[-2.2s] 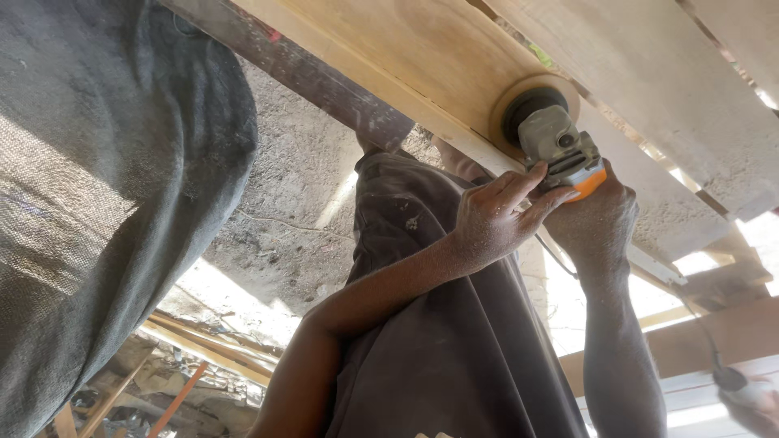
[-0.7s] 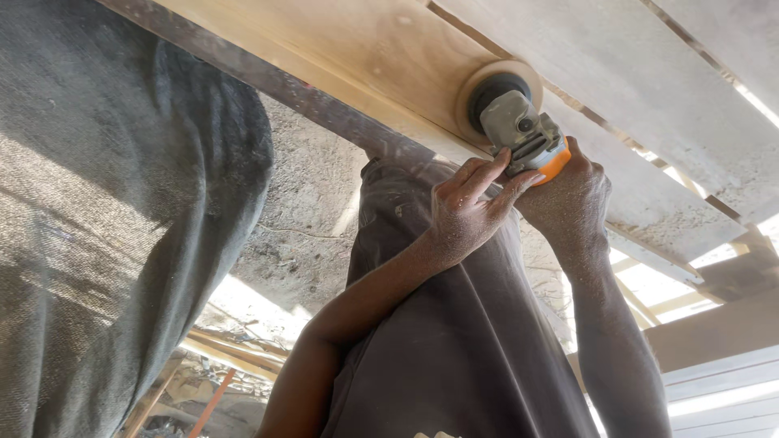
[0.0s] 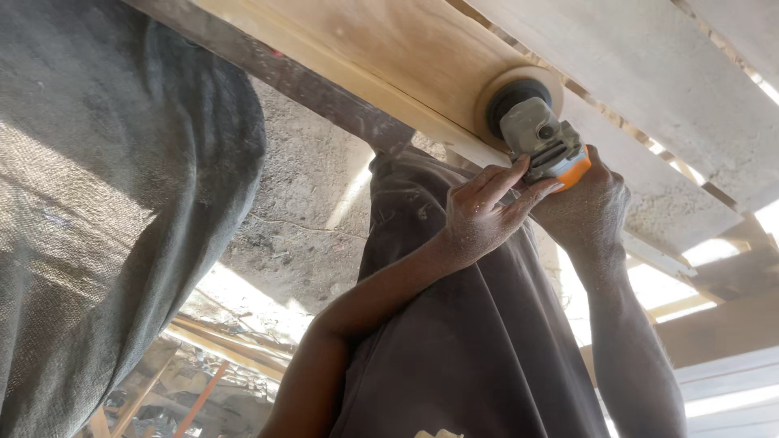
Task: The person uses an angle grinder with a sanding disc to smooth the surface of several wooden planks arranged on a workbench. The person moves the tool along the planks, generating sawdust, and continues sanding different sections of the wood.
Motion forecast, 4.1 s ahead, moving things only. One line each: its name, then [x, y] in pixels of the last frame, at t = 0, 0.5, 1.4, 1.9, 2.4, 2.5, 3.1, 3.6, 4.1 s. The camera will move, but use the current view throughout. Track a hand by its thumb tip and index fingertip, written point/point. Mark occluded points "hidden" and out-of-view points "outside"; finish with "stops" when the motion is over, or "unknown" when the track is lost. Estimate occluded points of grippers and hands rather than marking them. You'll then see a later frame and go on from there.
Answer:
orange and grey angle grinder with sanding disc: [543, 139] [419, 56] [417, 23] [637, 149] [620, 142] [601, 124] [704, 198] [668, 171] [697, 183]
left hand: [547, 194]/[529, 156] [424, 113]/[395, 70] [416, 79]/[390, 36] [639, 199]/[625, 155] [612, 189]/[607, 154] [590, 180]/[586, 144] [688, 242]/[684, 211] [652, 206]/[645, 180] [690, 222]/[680, 193]
right hand: [523, 172]/[563, 159] [395, 102]/[451, 74] [402, 66]/[444, 52] [610, 178]/[628, 171] [581, 173]/[591, 179] [569, 159]/[588, 164] [666, 225]/[667, 231] [624, 189]/[625, 199] [656, 200]/[656, 212]

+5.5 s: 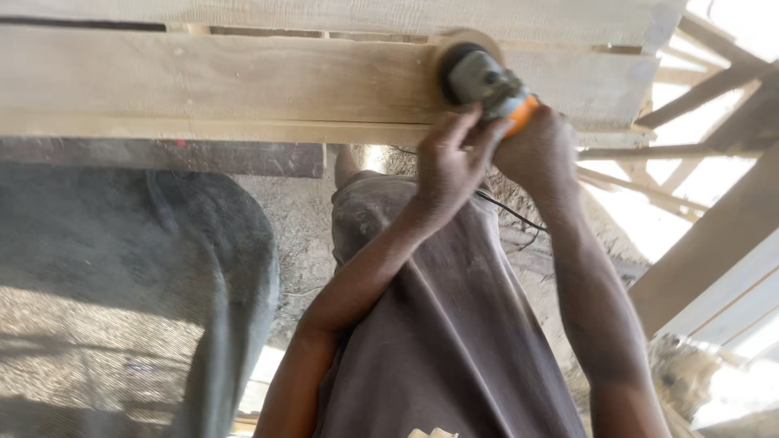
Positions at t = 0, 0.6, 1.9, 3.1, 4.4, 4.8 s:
orange and grey angle grinder with sanding disc: [489, 86] [597, 100] [427, 95] [655, 103] [534, 71] [652, 79]
left hand: [501, 124]/[488, 111] [615, 139]/[593, 115] [447, 132]/[420, 113] [675, 142]/[655, 115] [552, 111]/[533, 98] [670, 125]/[644, 104]
right hand: [487, 116]/[505, 113] [587, 134]/[600, 128] [422, 130]/[455, 100] [638, 138]/[661, 109] [533, 106]/[555, 86] [635, 119]/[659, 99]

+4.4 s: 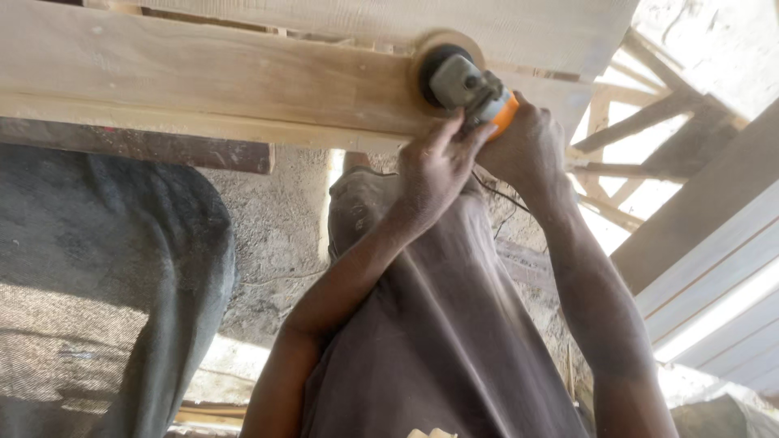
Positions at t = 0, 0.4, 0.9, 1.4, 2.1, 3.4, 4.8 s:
orange and grey angle grinder with sanding disc: [471, 91] [581, 110] [599, 134] [553, 123] [575, 126] [576, 138] [722, 89]
left hand: [484, 134]/[467, 118] [593, 156]/[572, 134] [609, 174]/[594, 147] [549, 153]/[554, 120] [581, 159]/[574, 133] [580, 165]/[578, 142] [662, 239]/[635, 194]
right hand: [470, 125]/[492, 108] [565, 147]/[589, 129] [573, 166]/[599, 149] [513, 143]/[549, 155] [531, 145]/[560, 168] [547, 153]/[569, 168] [682, 135]/[693, 118]

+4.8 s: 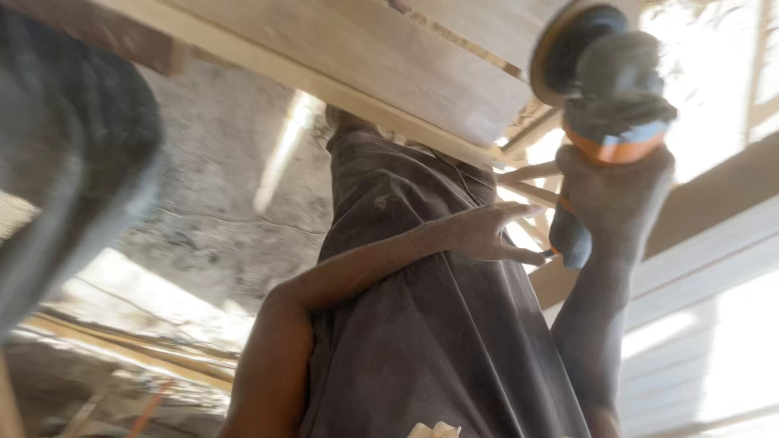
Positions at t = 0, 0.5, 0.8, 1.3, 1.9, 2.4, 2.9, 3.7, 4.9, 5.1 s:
orange and grey angle grinder with sanding disc: [616, 103] [525, 113] [524, 129] [521, 121] [515, 124] [470, 103] [501, 120] [398, 58] [487, 71] [505, 61]
left hand: [535, 262]/[532, 211] [527, 191]/[518, 176] [545, 170]/[511, 164] [539, 164]/[512, 157] [533, 165]/[509, 158] [485, 142]/[467, 139] [515, 159]/[499, 156] [414, 101]/[399, 105] [485, 113]/[458, 100] [486, 107]/[460, 83]
right hand: [567, 146]/[585, 131] [522, 169]/[543, 131] [527, 173]/[545, 139] [521, 162]/[547, 130] [514, 164]/[542, 128] [475, 138]/[503, 105] [510, 157]/[532, 128] [420, 96]/[446, 71] [450, 111]/[485, 113] [449, 94]/[468, 93]

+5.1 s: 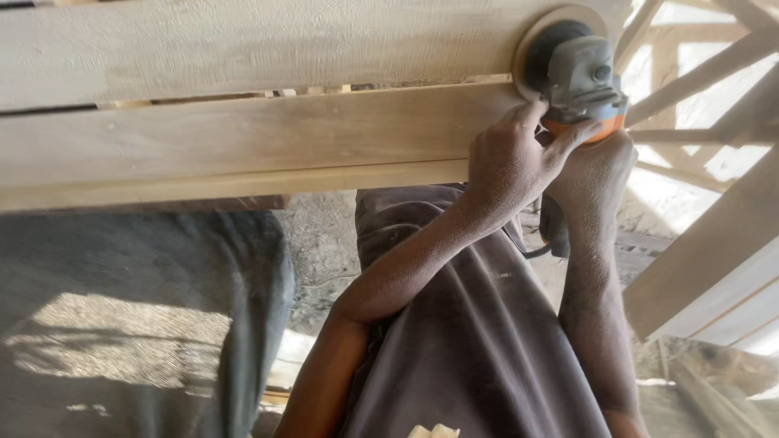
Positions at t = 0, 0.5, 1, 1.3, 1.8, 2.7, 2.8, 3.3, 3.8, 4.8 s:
orange and grey angle grinder with sanding disc: [584, 85] [442, 82] [588, 53] [609, 58] [618, 65] [642, 28] [615, 35] [599, 66] [609, 53] [579, 33]
left hand: [583, 139]/[543, 121] [440, 116]/[430, 106] [588, 88]/[562, 73] [607, 94]/[583, 77] [618, 97]/[595, 84] [626, 72]/[587, 72] [603, 74]/[573, 72] [600, 104]/[573, 94] [602, 95]/[567, 95] [578, 71]/[537, 82]
right hand: [537, 136]/[553, 124] [425, 120]/[465, 126] [542, 96]/[555, 119] [573, 92]/[589, 107] [566, 104]/[591, 116] [584, 63]/[603, 83] [578, 67]/[589, 85] [553, 110]/[570, 127] [568, 96]/[576, 109] [536, 83]/[555, 83]

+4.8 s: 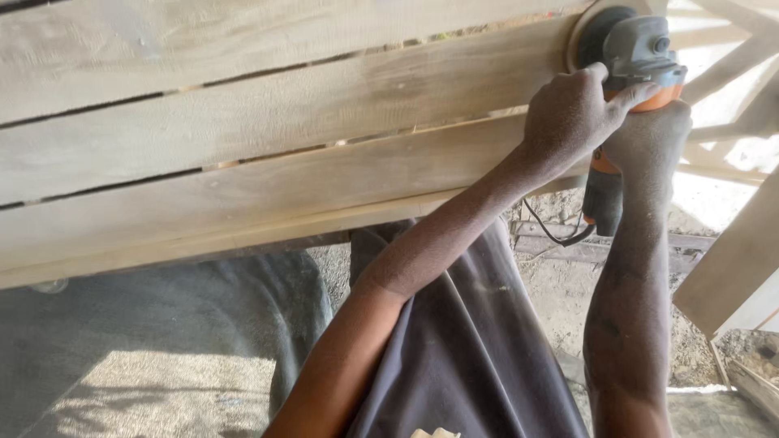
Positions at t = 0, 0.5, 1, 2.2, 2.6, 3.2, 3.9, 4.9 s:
orange and grey angle grinder with sanding disc: [643, 61] [372, 128] [602, 101] [641, 2] [473, 20] outside outside outside
left hand: [649, 91]/[605, 105] [374, 159]/[366, 156] [609, 127]/[568, 141] [646, 27]/[602, 51] [492, 143]/[484, 113] [679, 114]/[663, 110] [670, 90]/[653, 90] [646, 75]/[632, 72]
right hand: [605, 105]/[621, 104] [368, 161]/[410, 148] [570, 134]/[585, 147] [603, 57]/[618, 58] [466, 84]/[492, 72] [633, 49]/[662, 41] [613, 28]/[643, 16] [573, 18]/outside

